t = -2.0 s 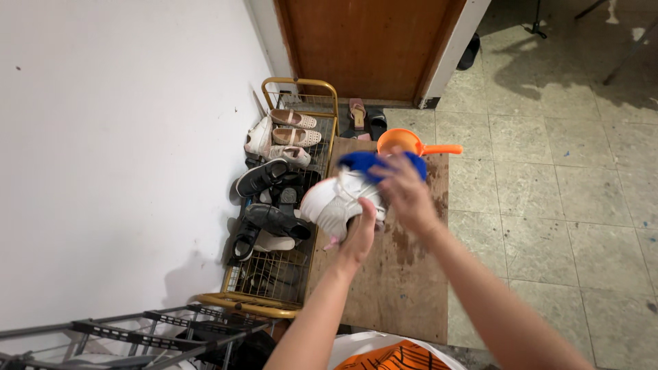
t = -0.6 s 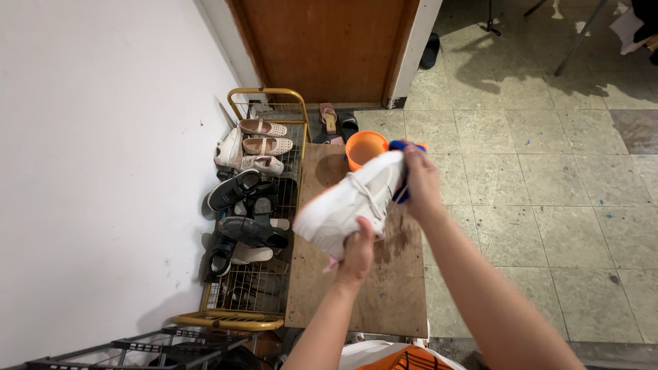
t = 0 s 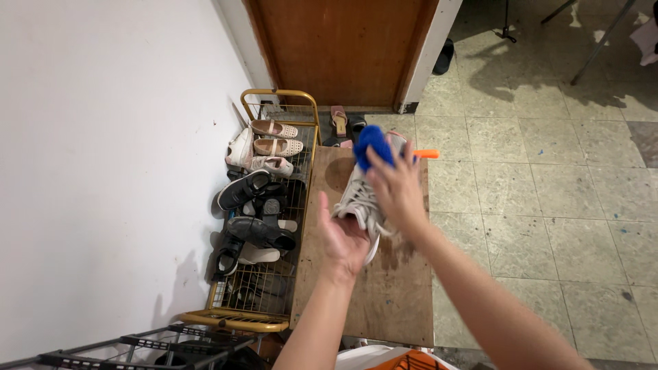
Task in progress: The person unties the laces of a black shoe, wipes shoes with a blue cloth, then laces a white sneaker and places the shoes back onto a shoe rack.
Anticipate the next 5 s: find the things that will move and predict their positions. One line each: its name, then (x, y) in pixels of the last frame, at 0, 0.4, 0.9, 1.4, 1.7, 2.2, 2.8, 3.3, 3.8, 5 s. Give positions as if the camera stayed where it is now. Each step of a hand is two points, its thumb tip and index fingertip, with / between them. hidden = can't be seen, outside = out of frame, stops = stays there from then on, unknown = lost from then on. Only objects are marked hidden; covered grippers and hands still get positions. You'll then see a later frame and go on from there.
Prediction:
light grey sneaker with pink logo: (366, 193) (358, 194) (361, 185) (329, 167) (352, 184) (358, 176) (352, 178) (353, 199) (342, 189) (349, 225)
blue cloth: (373, 147) (387, 149) (391, 134) (384, 266) (378, 221) (388, 202) (371, 230) (361, 253) (334, 210) (374, 206)
left hand: (319, 193)/(362, 184) (302, 202)/(348, 199) (302, 189)/(350, 183) (278, 189)/(317, 170) (311, 189)/(354, 173) (302, 208)/(313, 221) (320, 203)/(323, 196) (321, 205)/(325, 202) (329, 212)/(322, 214) (346, 229)/(337, 221)
right hand: (370, 173)/(367, 151) (386, 164)/(392, 147) (393, 136)/(397, 121) (388, 230)/(383, 230) (362, 211)/(371, 185) (384, 190)/(387, 170) (374, 193)/(363, 202) (359, 266)/(351, 238) (340, 211)/(340, 190) (349, 231)/(353, 226)

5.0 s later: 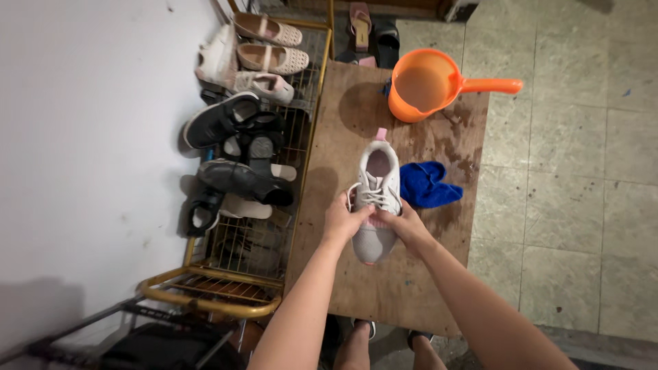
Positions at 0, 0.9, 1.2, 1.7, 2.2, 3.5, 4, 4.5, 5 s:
light grey sneaker with pink logo: (376, 200) (356, 194) (357, 189) (362, 201) (358, 194) (360, 192) (371, 180) (376, 172) (375, 174)
left hand: (372, 208)/(359, 191) (319, 184)/(313, 188) (309, 176)/(294, 183) (337, 184)/(332, 184) (336, 194)/(334, 189) (339, 172)/(343, 167) (302, 166)/(307, 162) (305, 165)/(294, 154) (353, 177)/(344, 185)
right hand: (377, 212)/(380, 199) (416, 182)/(416, 181) (428, 188)/(435, 195) (422, 182)/(410, 170) (391, 181)/(388, 180) (352, 175)/(351, 170) (395, 146)/(392, 153) (398, 155)/(397, 148) (401, 198)/(398, 193)

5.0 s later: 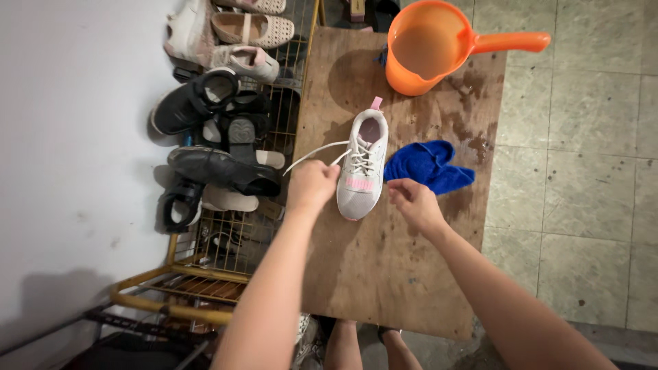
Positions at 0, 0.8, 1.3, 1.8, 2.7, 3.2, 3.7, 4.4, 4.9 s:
light grey sneaker with pink logo: (363, 164) (367, 192) (362, 177) (359, 176) (360, 177) (361, 176) (364, 163) (366, 167) (359, 160)
left hand: (336, 168)/(328, 177) (369, 163)/(368, 157) (348, 153)/(353, 150) (362, 151)/(360, 151) (370, 149)/(367, 153) (366, 180)/(353, 124) (315, 150)/(312, 159) (332, 140)/(336, 143) (347, 111)/(346, 108)
right hand: (393, 191)/(390, 185) (411, 199)/(405, 189) (373, 168)/(383, 169) (373, 157)/(372, 159) (377, 157)/(374, 157) (407, 153)/(399, 154) (482, 150)/(480, 151) (413, 153)/(407, 154) (394, 125)/(388, 112)

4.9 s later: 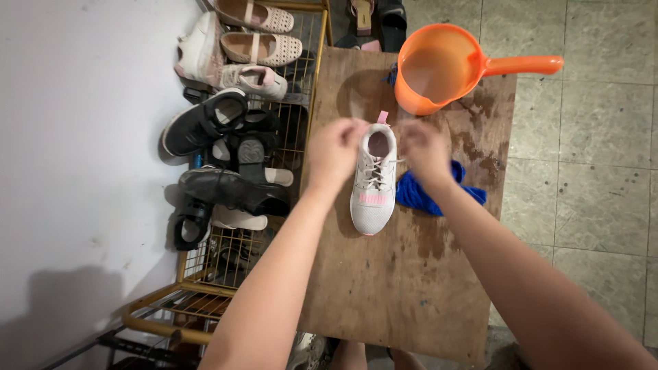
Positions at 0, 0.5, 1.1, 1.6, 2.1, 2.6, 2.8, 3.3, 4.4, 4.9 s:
left hand: (363, 130)/(362, 126) (393, 135)/(390, 148) (313, 165)/(313, 158) (367, 166)/(363, 144) (352, 147)/(355, 157) (375, 151)/(376, 143) (377, 158)/(371, 142) (370, 157)/(362, 146) (370, 148)/(368, 143) (361, 140)/(360, 146)
right hand: (410, 141)/(403, 128) (396, 175)/(389, 160) (426, 167)/(425, 171) (390, 172)/(399, 161) (401, 155)/(399, 160) (390, 148)/(386, 140) (389, 147)/(393, 140) (386, 140)/(379, 140) (380, 152)/(380, 147) (380, 154)/(384, 148)

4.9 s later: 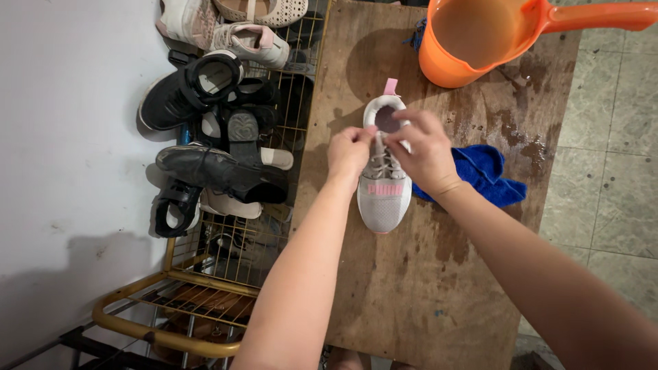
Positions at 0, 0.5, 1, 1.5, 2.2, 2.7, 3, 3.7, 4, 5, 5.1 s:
light grey sneaker with pink logo: (385, 168) (386, 186) (313, 355) hidden hidden outside outside outside outside stops
left hand: (372, 127)/(370, 133) (386, 159)/(378, 141) (344, 178)/(338, 184) outside/(226, 324) outside outside outside outside outside outside outside
right hand: (394, 146)/(400, 140) (414, 183)/(426, 172) (400, 251)/(436, 192) (399, 314)/(397, 259) outside outside outside outside (292, 354)/(290, 327) (334, 357)/(328, 351) (337, 361)/(332, 353)

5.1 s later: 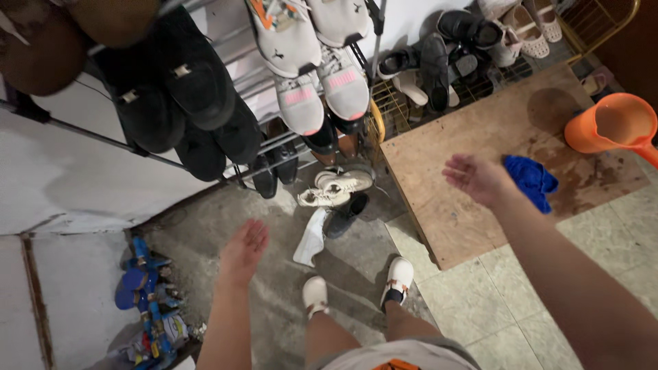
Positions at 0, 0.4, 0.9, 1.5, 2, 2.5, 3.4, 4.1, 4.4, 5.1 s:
white sneaker: (311, 237) (311, 237) (311, 237) (311, 237) (323, 258) (343, 253) (343, 253) (343, 253) (343, 253) (350, 255)
black shoe: (347, 215) (347, 215) (347, 215) (347, 215) (352, 250) (371, 258) (370, 253) (377, 262) (366, 256) (361, 255)
cream sneaker: (347, 182) (347, 182) (347, 182) (347, 182) (347, 182) (352, 222) (348, 240) (370, 247) (359, 224) (349, 219)
left hand: (246, 226)/(254, 220) (268, 202)/(272, 197) (287, 236)/(289, 235) (329, 239)/(323, 231) (342, 245)/(342, 228) (354, 222)/(358, 213) (335, 235)/(336, 230) (369, 246)/(372, 240) (346, 228)/(346, 224) (336, 235)/(339, 220)
right hand: (465, 156)/(455, 159) (441, 182)/(432, 181) (387, 236)/(382, 236) (361, 241)/(371, 231) (373, 245)/(384, 241) (391, 257)/(405, 256) (394, 244)/(404, 246) (405, 255)/(414, 258) (389, 244)/(401, 239) (378, 241)/(377, 235)

